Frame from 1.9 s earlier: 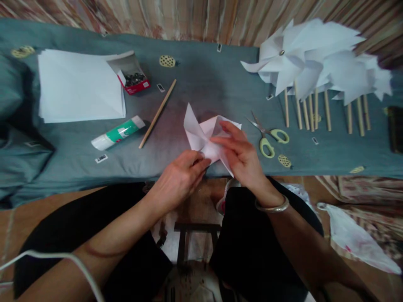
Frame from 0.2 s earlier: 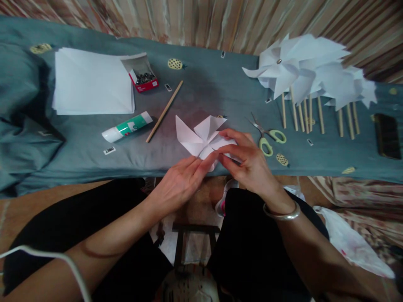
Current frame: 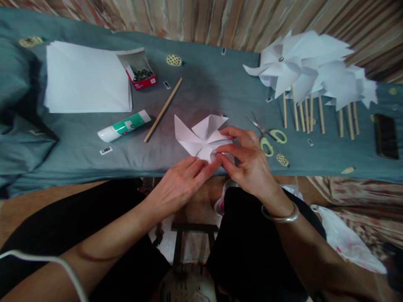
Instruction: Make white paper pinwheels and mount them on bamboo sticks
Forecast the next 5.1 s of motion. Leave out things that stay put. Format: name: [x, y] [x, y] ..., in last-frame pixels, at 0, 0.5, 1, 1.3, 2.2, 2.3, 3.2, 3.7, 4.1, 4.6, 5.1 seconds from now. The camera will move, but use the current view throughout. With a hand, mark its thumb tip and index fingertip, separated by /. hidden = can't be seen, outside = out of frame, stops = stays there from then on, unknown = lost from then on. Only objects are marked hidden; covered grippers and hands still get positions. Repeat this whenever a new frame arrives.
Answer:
right hand: [220, 155]/[213, 156] [220, 153]/[213, 150] [218, 156]/[204, 148] [224, 151]/[208, 142] [217, 154]/[217, 156] [217, 153]/[216, 155] [214, 151]/[212, 154] [213, 152]/[212, 153] [214, 151]/[212, 152] [210, 152]/[203, 149] [211, 153]/[199, 146]

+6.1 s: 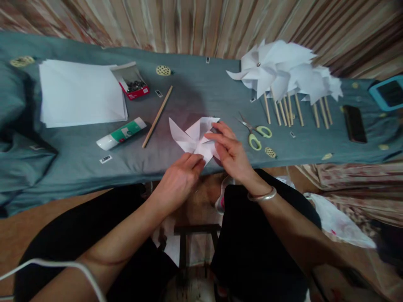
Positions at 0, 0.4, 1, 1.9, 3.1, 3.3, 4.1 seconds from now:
right hand: [217, 147]/[202, 140] [211, 153]/[196, 144] [204, 153]/[194, 145] [212, 153]/[198, 146] [223, 145]/[207, 136] [215, 150]/[199, 142] [203, 150]/[194, 149]

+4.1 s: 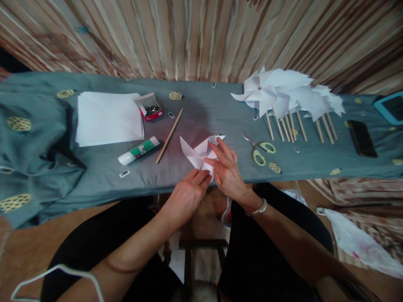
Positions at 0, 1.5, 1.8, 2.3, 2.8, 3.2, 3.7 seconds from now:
white paper pinwheel without a stick: [204, 158] [207, 159] [208, 159] [206, 160] [206, 160] [208, 164] [211, 164]
left hand: [206, 186]/[211, 181] [207, 185]/[211, 183] [206, 185]/[211, 181] [207, 186]/[212, 180] [207, 187]/[212, 182] [202, 178]/[204, 173] [188, 169]/[187, 162]
right hand: [211, 166]/[202, 164] [226, 161]/[210, 150] [225, 164]/[210, 155] [220, 169]/[206, 161] [217, 169]/[204, 163] [214, 165]/[203, 164] [223, 162]/[209, 157]

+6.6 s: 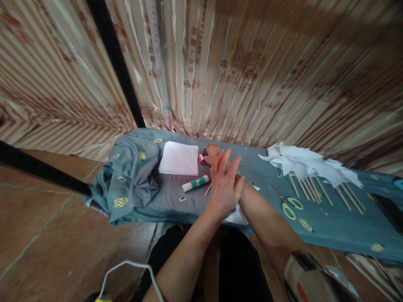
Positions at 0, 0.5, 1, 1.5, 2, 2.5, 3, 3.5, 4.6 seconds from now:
white paper pinwheel without a stick: [240, 206] [240, 206] [240, 206] [240, 206] [240, 206] [240, 206] [240, 206] [240, 206] [240, 197]
small metal thumbtack: hidden hidden hidden [249, 175] [270, 190] [269, 195] [265, 196] [277, 198] [270, 206]
left hand: [240, 176]/[241, 158] [244, 180]/[246, 161] [229, 168]/[228, 154] [252, 178]/[247, 176] [275, 193]/[267, 188] [275, 200]/[267, 190] [269, 199]/[267, 195] [243, 189]/[238, 179] [260, 203]/[249, 194]

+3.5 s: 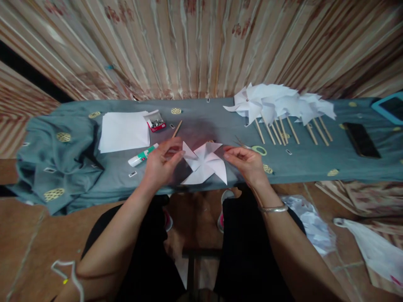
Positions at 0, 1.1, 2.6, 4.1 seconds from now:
small metal thumbtack: [225, 153] [216, 163] [205, 162] [202, 163]
left hand: [186, 152]/[183, 141] [200, 163]/[196, 156] [205, 163]/[200, 157] [204, 163]/[200, 159]
right hand: [223, 156]/[226, 155] [215, 165]/[217, 164] [208, 162]/[208, 165] [205, 162]/[210, 154]

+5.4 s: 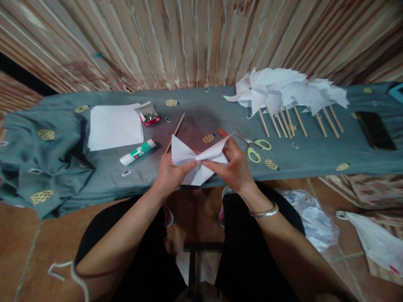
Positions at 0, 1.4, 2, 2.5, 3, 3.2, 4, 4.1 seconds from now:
white paper pinwheel without a stick: [198, 159] [197, 158] [196, 152] [194, 152] [185, 146] [182, 145] [193, 148] [194, 148]
small metal thumbtack: [200, 162] [199, 160] [197, 152] [196, 152] [220, 141] hidden hidden hidden
left hand: [201, 161]/[198, 156] [201, 160]/[194, 156] [200, 153]/[195, 147] [200, 153]/[195, 146] [185, 144]/[181, 141] [182, 143]/[178, 141] [195, 148]/[191, 142] [196, 150]/[191, 143]
right hand: [201, 162]/[216, 131] [199, 160]/[209, 137] [211, 150]/[220, 129] [200, 155]/[198, 155] [221, 142]/[220, 142] [220, 154]/[218, 157] [203, 154]/[201, 155] [202, 154]/[200, 155]

